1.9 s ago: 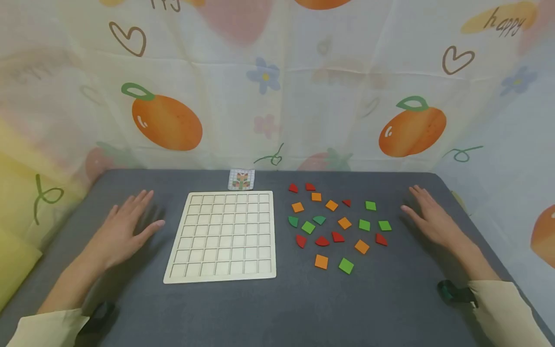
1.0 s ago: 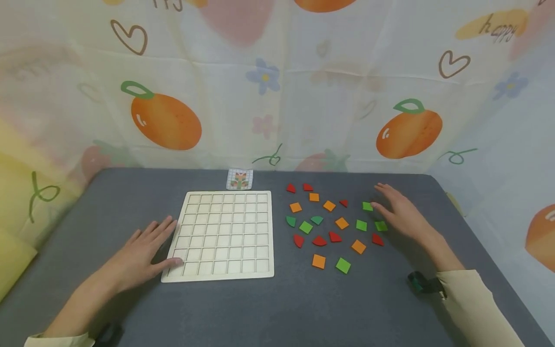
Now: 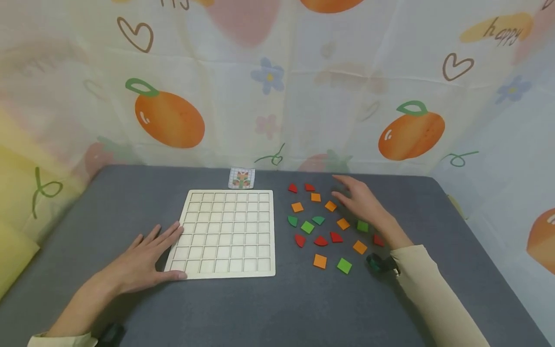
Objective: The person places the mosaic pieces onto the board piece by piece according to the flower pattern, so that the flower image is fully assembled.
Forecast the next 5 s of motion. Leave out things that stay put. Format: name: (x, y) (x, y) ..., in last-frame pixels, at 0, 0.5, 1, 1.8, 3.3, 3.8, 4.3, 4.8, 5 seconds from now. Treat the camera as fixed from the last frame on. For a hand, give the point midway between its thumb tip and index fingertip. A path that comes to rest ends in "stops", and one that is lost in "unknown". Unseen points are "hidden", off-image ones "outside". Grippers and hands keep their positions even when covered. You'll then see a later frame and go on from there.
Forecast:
red quarter-circle tile: (293, 188) (293, 188) (293, 188) (292, 186) (280, 191) (266, 196) (250, 201) (241, 206) (240, 207)
right hand: (327, 185) (305, 183) (292, 183) (284, 185) (272, 190) (261, 193) (245, 198) (234, 202) (232, 203)

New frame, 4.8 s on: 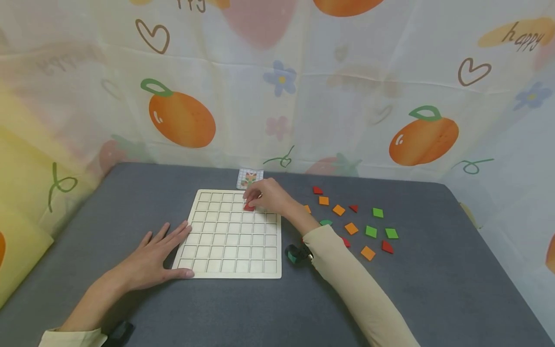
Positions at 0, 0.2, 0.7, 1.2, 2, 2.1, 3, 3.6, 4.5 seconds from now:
right hand: (242, 203) (241, 203) (242, 204) (247, 198) (294, 200) (300, 201) (347, 203) stops

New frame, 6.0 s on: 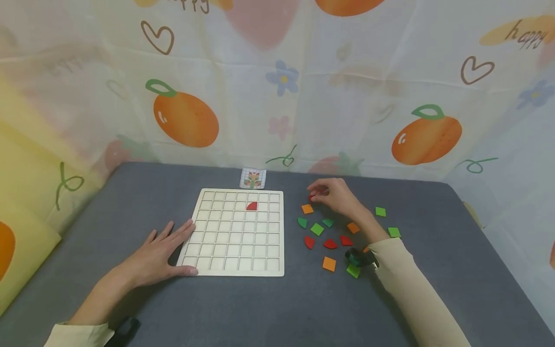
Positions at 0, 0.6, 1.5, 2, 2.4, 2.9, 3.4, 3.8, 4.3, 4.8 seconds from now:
small red triangle tile: (313, 196) (287, 199) (249, 200) (237, 202) (238, 204) stops
right hand: (304, 196) (279, 199) (243, 199) (232, 199) (231, 200) (233, 199) (241, 194) (269, 189) (295, 185) (310, 188)

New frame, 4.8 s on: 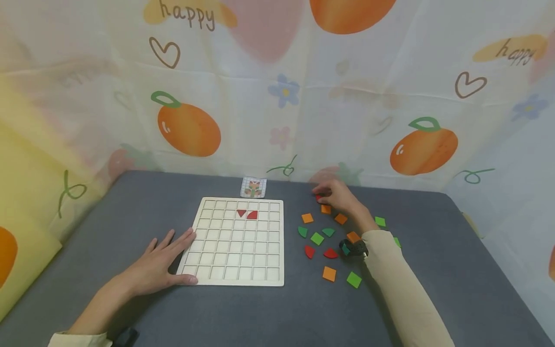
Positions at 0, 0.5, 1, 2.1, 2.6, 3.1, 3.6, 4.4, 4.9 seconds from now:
red quarter-circle tile: (320, 199) (320, 197) (316, 199) (280, 205) (262, 207) (241, 208) (229, 212) stops
right hand: (310, 196) (310, 196) (308, 193) (269, 200) (252, 202) (233, 206) (218, 207) stops

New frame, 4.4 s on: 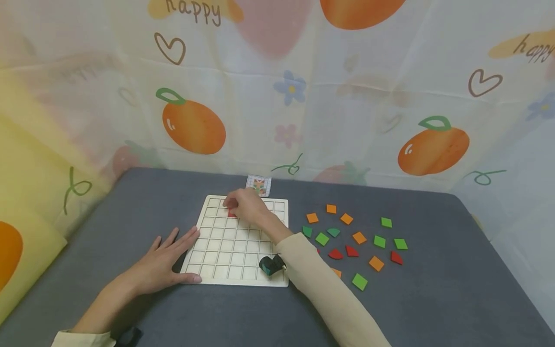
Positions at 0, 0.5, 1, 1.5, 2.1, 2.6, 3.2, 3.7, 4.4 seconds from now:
orange square tile: (331, 209) (331, 209) (331, 209) (331, 209) (331, 209) (331, 209) (331, 210) (331, 210) (312, 211)
right hand: (223, 208) (223, 208) (238, 207) (268, 208) (303, 206) (324, 205) (323, 208) (325, 204) (305, 205)

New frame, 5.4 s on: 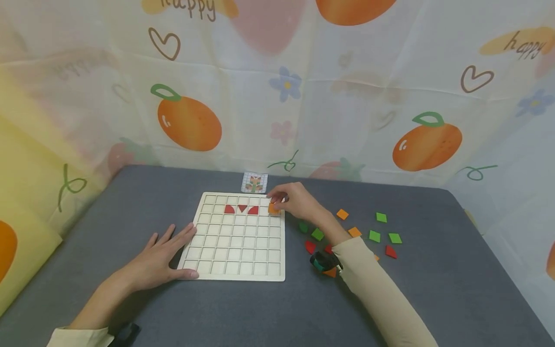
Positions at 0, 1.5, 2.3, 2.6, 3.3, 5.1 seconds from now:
orange square tile: (274, 209) (240, 219) stops
right hand: (266, 203) (231, 213) (232, 215) (233, 214) (270, 208) (302, 208)

